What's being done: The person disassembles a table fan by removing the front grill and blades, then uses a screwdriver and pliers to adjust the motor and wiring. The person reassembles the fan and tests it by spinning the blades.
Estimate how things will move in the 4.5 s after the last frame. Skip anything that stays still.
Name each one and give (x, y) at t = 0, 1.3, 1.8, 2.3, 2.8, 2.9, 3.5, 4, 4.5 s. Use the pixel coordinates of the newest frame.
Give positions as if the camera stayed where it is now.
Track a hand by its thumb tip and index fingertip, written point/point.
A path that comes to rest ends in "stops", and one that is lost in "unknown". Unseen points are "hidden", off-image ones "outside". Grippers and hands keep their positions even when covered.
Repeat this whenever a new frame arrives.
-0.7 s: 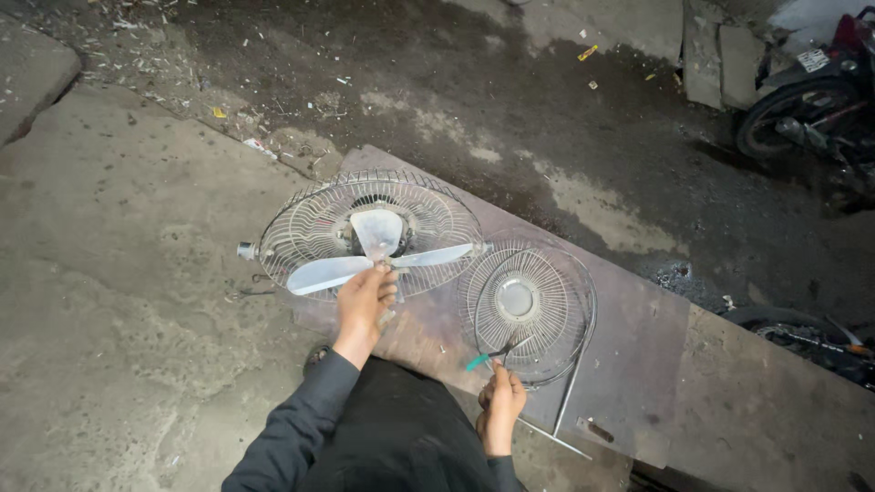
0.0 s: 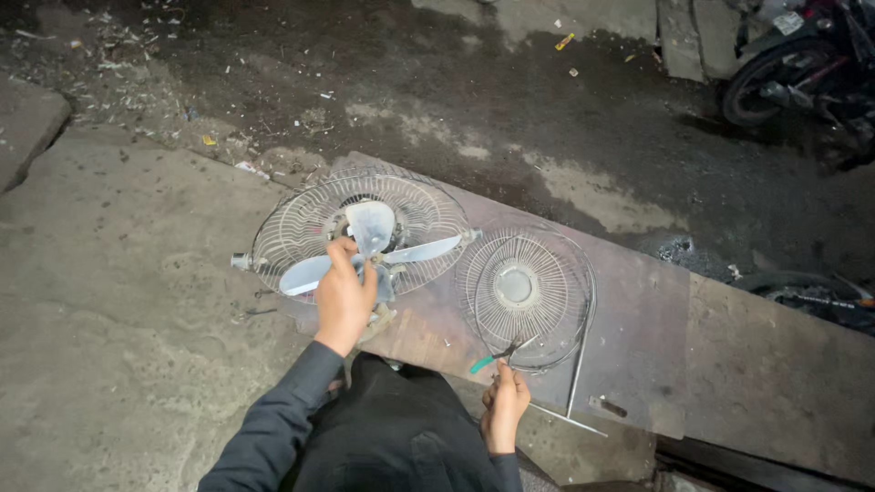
round wire front fan grill: (515, 286) (545, 281) (553, 285) (663, 230) (561, 265) (551, 274) (630, 218) (554, 272) (576, 255)
thin grey fan rim ring: (529, 301) (529, 301) (562, 316) (679, 391) (666, 395) (663, 394) (657, 387) (653, 401) (646, 397)
green-handled pliers: (502, 354) (620, 339) (623, 352) stops
left hand: (369, 263)/(347, 243) (509, 304)/(499, 288) (526, 345)/(549, 334) (615, 229)/(620, 231) (505, 262)/(521, 267) (497, 264)/(504, 272) (595, 243)/(598, 224) (525, 281)/(521, 288) (562, 261)/(557, 242)
right hand: (504, 355)/(506, 375) (587, 325)/(592, 331) (525, 359)/(533, 354) (663, 433)/(651, 433) (648, 438)/(638, 441) (646, 443)/(638, 445) (639, 430)/(629, 433) (638, 453)/(630, 458) (635, 444)/(626, 448)

